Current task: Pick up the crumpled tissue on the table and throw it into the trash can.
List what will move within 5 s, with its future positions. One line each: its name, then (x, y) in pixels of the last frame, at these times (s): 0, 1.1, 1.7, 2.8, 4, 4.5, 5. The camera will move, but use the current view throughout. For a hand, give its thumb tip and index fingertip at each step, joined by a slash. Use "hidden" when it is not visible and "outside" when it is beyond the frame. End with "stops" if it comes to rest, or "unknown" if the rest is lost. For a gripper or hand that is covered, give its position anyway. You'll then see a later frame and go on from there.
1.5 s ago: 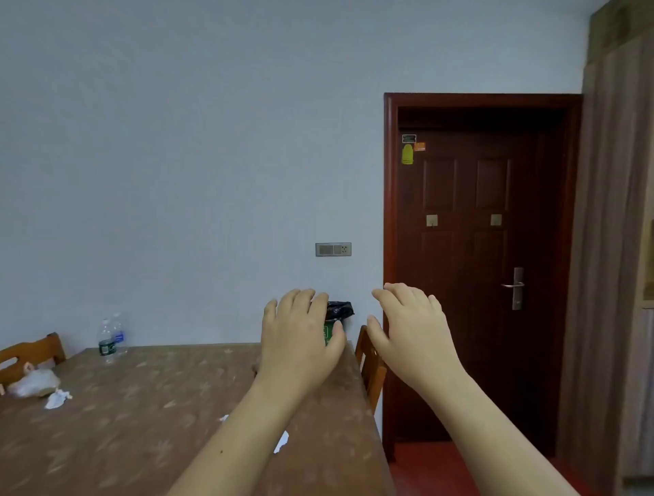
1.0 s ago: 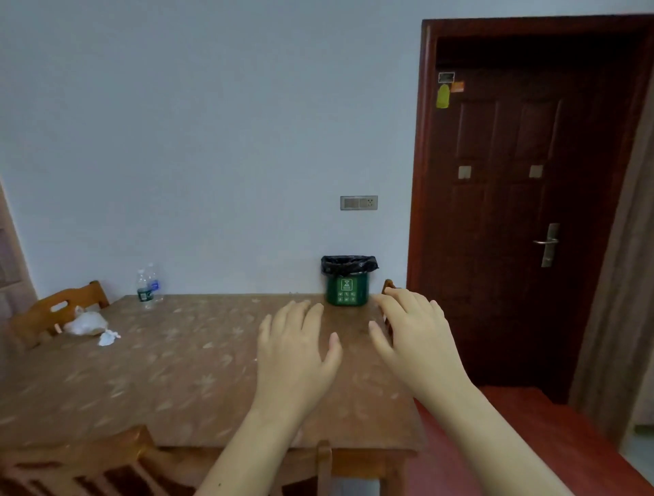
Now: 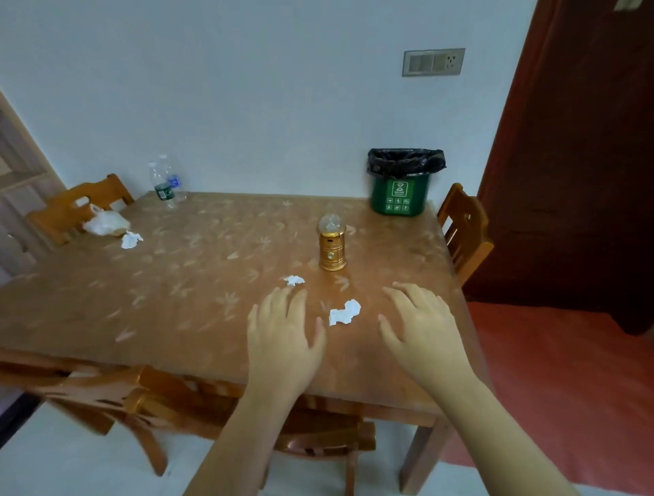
small crumpled white tissue: (294, 280) (294, 280) (294, 280) (318, 315) (474, 328) outside outside
crumpled white tissue: (345, 312) (345, 312) (345, 312) (356, 342) (536, 362) outside outside
left hand: (316, 318)/(301, 297) (305, 288)/(297, 286) (304, 284)/(299, 278) (319, 320)/(321, 312) (475, 333)/(478, 326) outside outside
right hand: (383, 320)/(386, 296) (339, 306)/(344, 298) (339, 315)/(344, 309) (355, 345)/(358, 340) (526, 364)/(526, 359) outside outside

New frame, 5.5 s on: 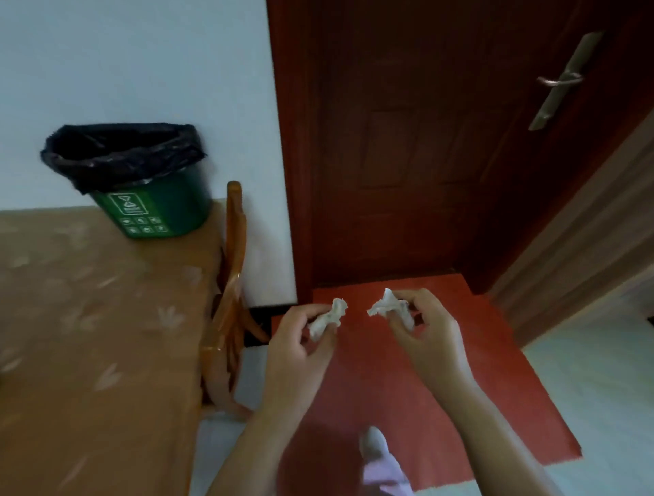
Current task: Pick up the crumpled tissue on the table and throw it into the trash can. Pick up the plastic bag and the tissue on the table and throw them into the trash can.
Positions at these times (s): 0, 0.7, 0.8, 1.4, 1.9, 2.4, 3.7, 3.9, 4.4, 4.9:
small crumpled white tissue: (328, 318) (296, 203) (286, 195) (157, 148) (106, 129) (129, 141) hidden hidden hidden hidden
crumpled white tissue: (392, 308) (341, 177) (327, 170) (215, 126) (155, 116) (132, 121) hidden hidden hidden hidden
left hand: (342, 320)/(339, 308) (301, 205)/(302, 193) (290, 199)/(291, 184) (162, 150)/(160, 136) (112, 132)/(109, 119) (112, 137)/(93, 129) (228, 335)/(207, 364) (327, 444)/(305, 484) outside unknown
right hand: (383, 311)/(383, 304) (338, 185)/(333, 175) (325, 179)/(320, 169) (215, 136)/(209, 124) (155, 121)/(147, 114) (133, 124)/(126, 115) (201, 285)/(177, 302) (287, 392)/(259, 423) outside unknown

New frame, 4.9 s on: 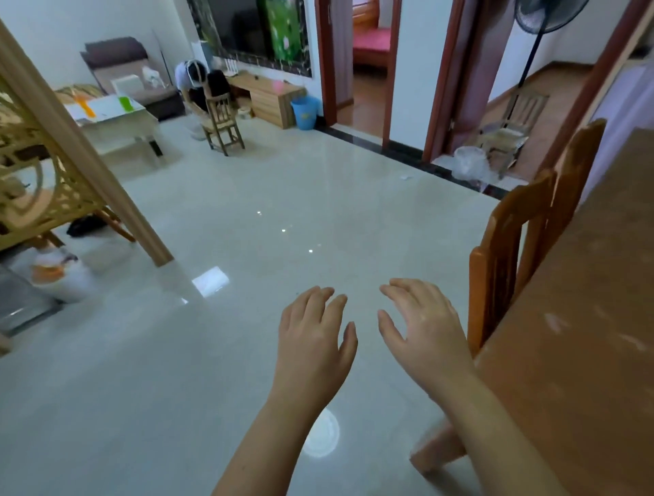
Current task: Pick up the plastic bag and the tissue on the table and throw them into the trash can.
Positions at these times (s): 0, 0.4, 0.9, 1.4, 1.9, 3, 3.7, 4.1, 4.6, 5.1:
left hand: (347, 322)/(340, 302) (322, 231)/(321, 223) (328, 162)/(330, 160) (422, 114)/(424, 115) (482, 101)/(486, 100) (599, 49)/(604, 51) outside outside outside outside
right hand: (381, 310)/(384, 290) (348, 219)/(353, 213) (342, 156)/(349, 155) (449, 113)/(455, 114) (497, 94)/(507, 97) (619, 49)/(628, 53) outside outside outside outside

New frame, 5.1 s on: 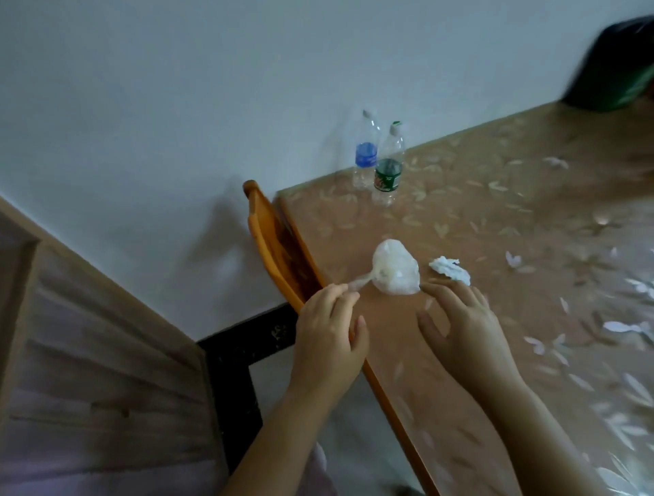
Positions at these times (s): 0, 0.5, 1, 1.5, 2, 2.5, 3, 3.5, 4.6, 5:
translucent white plastic bag: (393, 269) (393, 269) (400, 271) (397, 285) (402, 295) (424, 324) outside hidden hidden outside
crumpled white tissue: (451, 270) (451, 270) (447, 269) (441, 275) (440, 296) (484, 334) outside hidden hidden outside
left hand: (359, 315)/(355, 296) (397, 256)/(390, 247) (419, 258)/(405, 249) (411, 272)/(405, 255) (406, 275)/(407, 271) (434, 304)/(439, 295) (625, 483)/outside unknown
right hand: (422, 318)/(423, 287) (449, 277)/(453, 258) (446, 267)/(453, 254) (440, 277)/(445, 266) (448, 298)/(446, 290) (482, 340)/(484, 330) outside unknown

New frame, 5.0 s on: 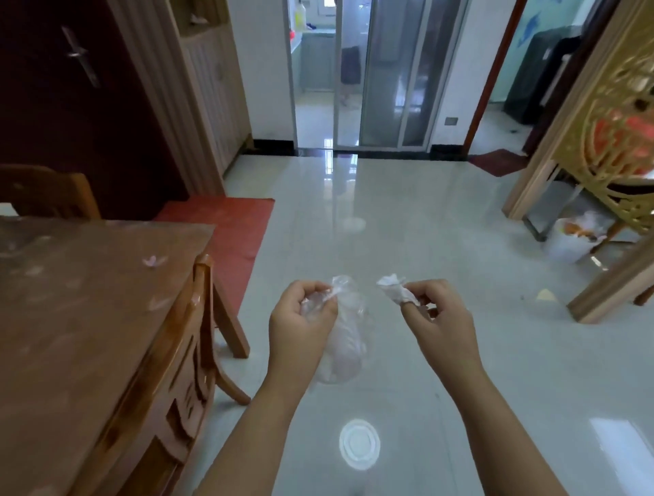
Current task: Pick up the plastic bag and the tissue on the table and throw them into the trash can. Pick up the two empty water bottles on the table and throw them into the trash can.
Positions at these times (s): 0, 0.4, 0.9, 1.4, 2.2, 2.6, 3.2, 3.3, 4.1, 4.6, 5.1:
translucent white plastic bag: (339, 330) (315, 216) (227, 141) (200, 109) (93, 104) (35, 119) outside outside hidden hidden hidden
crumpled white tissue: (398, 290) (346, 191) (254, 123) (211, 95) (90, 90) (19, 108) outside outside outside hidden hidden
left hand: (334, 295)/(331, 291) (307, 200)/(307, 191) (216, 134)/(215, 126) (186, 103)/(186, 95) (73, 99)/(72, 96) (12, 118)/(9, 111) outside outside outside outside (132, 135)/(132, 144)
right hand: (400, 299)/(396, 298) (349, 200)/(346, 194) (258, 128)/(254, 126) (214, 100)/(211, 96) (94, 93)/(92, 89) (24, 111)/(20, 108) outside outside outside outside (111, 135)/(105, 149)

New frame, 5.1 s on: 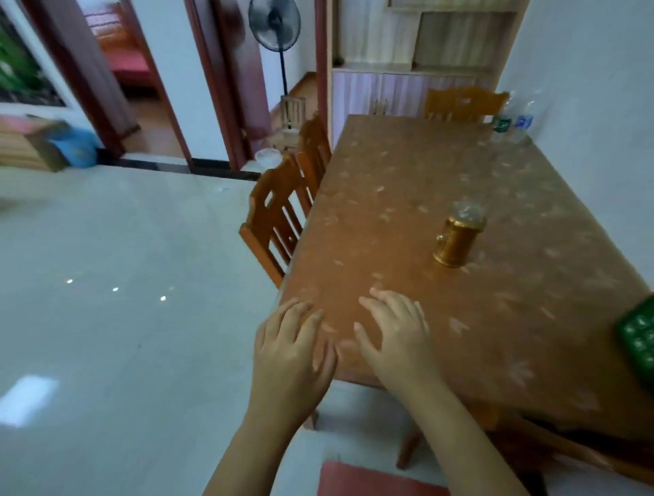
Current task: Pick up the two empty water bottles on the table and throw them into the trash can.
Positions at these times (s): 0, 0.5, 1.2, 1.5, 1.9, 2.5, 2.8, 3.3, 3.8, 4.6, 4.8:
left hand: (326, 340)/(319, 317) (163, 309)/(162, 299) (171, 170)/(172, 167) (160, 135)/(164, 133) (175, 106)/(180, 106) (242, 68)/(245, 67) (260, 65)/(263, 64) (293, 56)/(297, 56) (349, 46)/(354, 46) (415, 52)/(421, 54) (423, 57)/(430, 60)
right hand: (357, 320)/(359, 301) (181, 285)/(191, 272) (196, 169)/(204, 163) (182, 134)/(191, 130) (185, 100)/(197, 104) (248, 70)/(256, 68) (266, 62)/(273, 65) (303, 57)/(307, 56) (357, 47)/(362, 46) (414, 50)/(420, 54) (423, 59)/(430, 56)

